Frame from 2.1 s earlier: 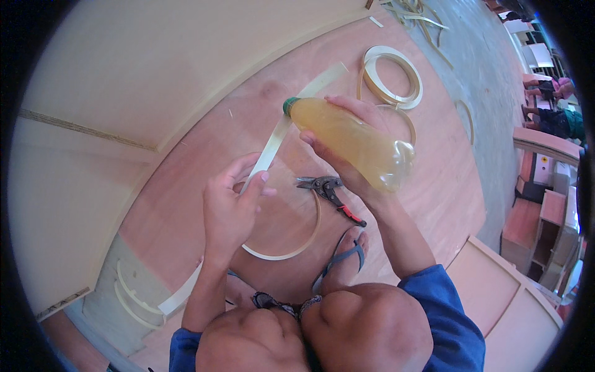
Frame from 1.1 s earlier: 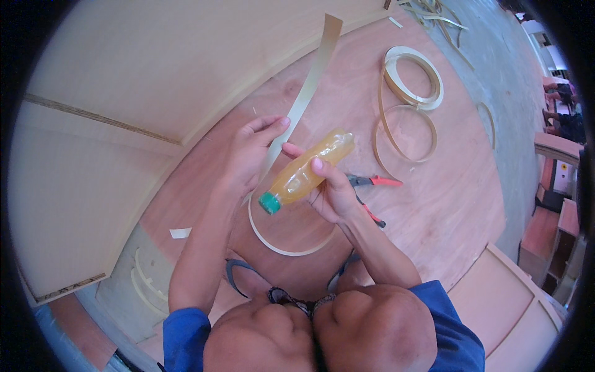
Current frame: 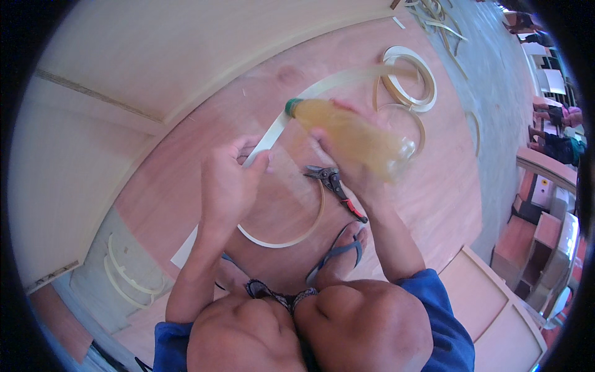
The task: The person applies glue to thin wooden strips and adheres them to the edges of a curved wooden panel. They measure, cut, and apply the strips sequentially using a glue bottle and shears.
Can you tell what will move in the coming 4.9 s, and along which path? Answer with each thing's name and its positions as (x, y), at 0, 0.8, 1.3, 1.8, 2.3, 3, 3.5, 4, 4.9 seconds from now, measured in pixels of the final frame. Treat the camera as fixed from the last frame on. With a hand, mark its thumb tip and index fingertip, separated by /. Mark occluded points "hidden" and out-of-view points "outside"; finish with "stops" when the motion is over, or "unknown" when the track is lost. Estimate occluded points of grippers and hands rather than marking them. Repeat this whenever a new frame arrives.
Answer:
plastic glue bottle with green cap: (353, 138) (358, 157) (372, 136) (367, 151) (374, 121) (354, 137) (361, 165) (299, 191) (350, 146)
cut length of pale wooden edging strip: (270, 138) (274, 134) (289, 123) (285, 119) (289, 116) (283, 143) (282, 141) (285, 131) (302, 124)
left hand: (266, 153)/(263, 143) (272, 150)/(269, 134) (277, 156)/(275, 140) (275, 151)/(272, 136) (274, 149)/(269, 138) (277, 157)/(274, 146) (270, 162)/(267, 157) (284, 140)/(282, 139) (283, 174)/(283, 163)
right hand: (307, 140)/(327, 104) (315, 142)/(337, 102) (336, 114)/(357, 83) (323, 136)/(345, 91) (334, 115)/(363, 87) (322, 132)/(341, 114) (340, 158)/(347, 138) (311, 177)/(274, 172) (322, 150)/(334, 130)

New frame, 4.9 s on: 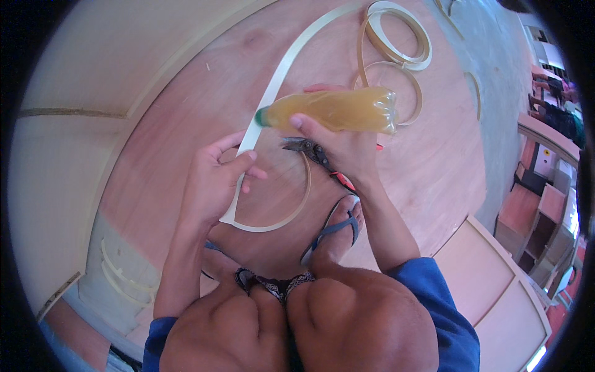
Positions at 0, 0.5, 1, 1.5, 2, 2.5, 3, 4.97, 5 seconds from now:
plastic glue bottle with green cap: (330, 111) (323, 122) (351, 88) (357, 86) (339, 133) (382, 30) (365, 44) (302, 109) (299, 110)
cut length of pale wooden edging strip: (271, 91) (277, 94) (284, 87) (283, 79) (275, 79) (277, 76) (277, 81) (287, 86) (287, 86)
left hand: (254, 151)/(256, 138) (251, 157)/(255, 139) (252, 164)/(257, 142) (248, 163)/(253, 138) (248, 153)/(253, 130) (246, 158)/(250, 134) (247, 160)/(250, 135) (236, 162)/(240, 148) (235, 162)/(238, 147)
right hand: (294, 118)/(309, 93) (278, 133)/(293, 89) (305, 95)/(321, 64) (315, 93)/(325, 63) (291, 137)/(298, 91) (333, 43)/(350, 22) (308, 64)/(328, 31) (275, 114)/(284, 109) (270, 117)/(280, 111)

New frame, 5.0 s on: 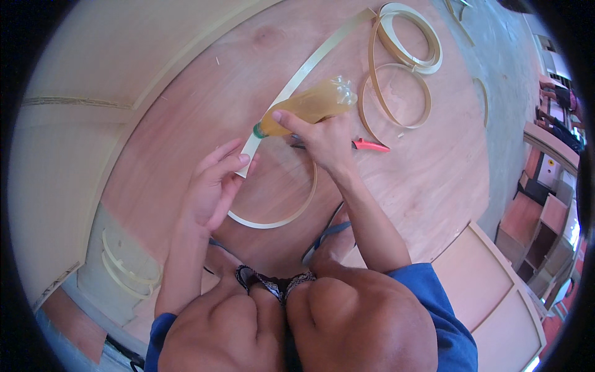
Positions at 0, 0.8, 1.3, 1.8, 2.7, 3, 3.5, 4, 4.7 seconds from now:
plastic glue bottle with green cap: (309, 106) (309, 98) (314, 92) (326, 77) (320, 61) (317, 68) (400, 53) (304, 62) (332, 59)
cut length of pale wooden edging strip: (297, 82) (304, 75) (300, 69) (291, 74) (290, 78) (289, 73) (297, 64) (291, 68) (282, 64)
left hand: (241, 156)/(245, 141) (232, 160)/(241, 142) (226, 157)/(239, 137) (222, 156)/(238, 135) (235, 155)/(243, 130) (229, 155)/(238, 130) (228, 145)/(239, 131) (230, 147)/(236, 134) (224, 146)/(231, 136)
right hand: (279, 112)/(289, 107) (268, 124)/(283, 97) (269, 128)/(283, 93) (278, 113)/(297, 82) (280, 85)/(301, 61) (282, 88)/(300, 70) (371, 40)/(378, 39) (277, 72)/(292, 64) (303, 66)/(310, 54)

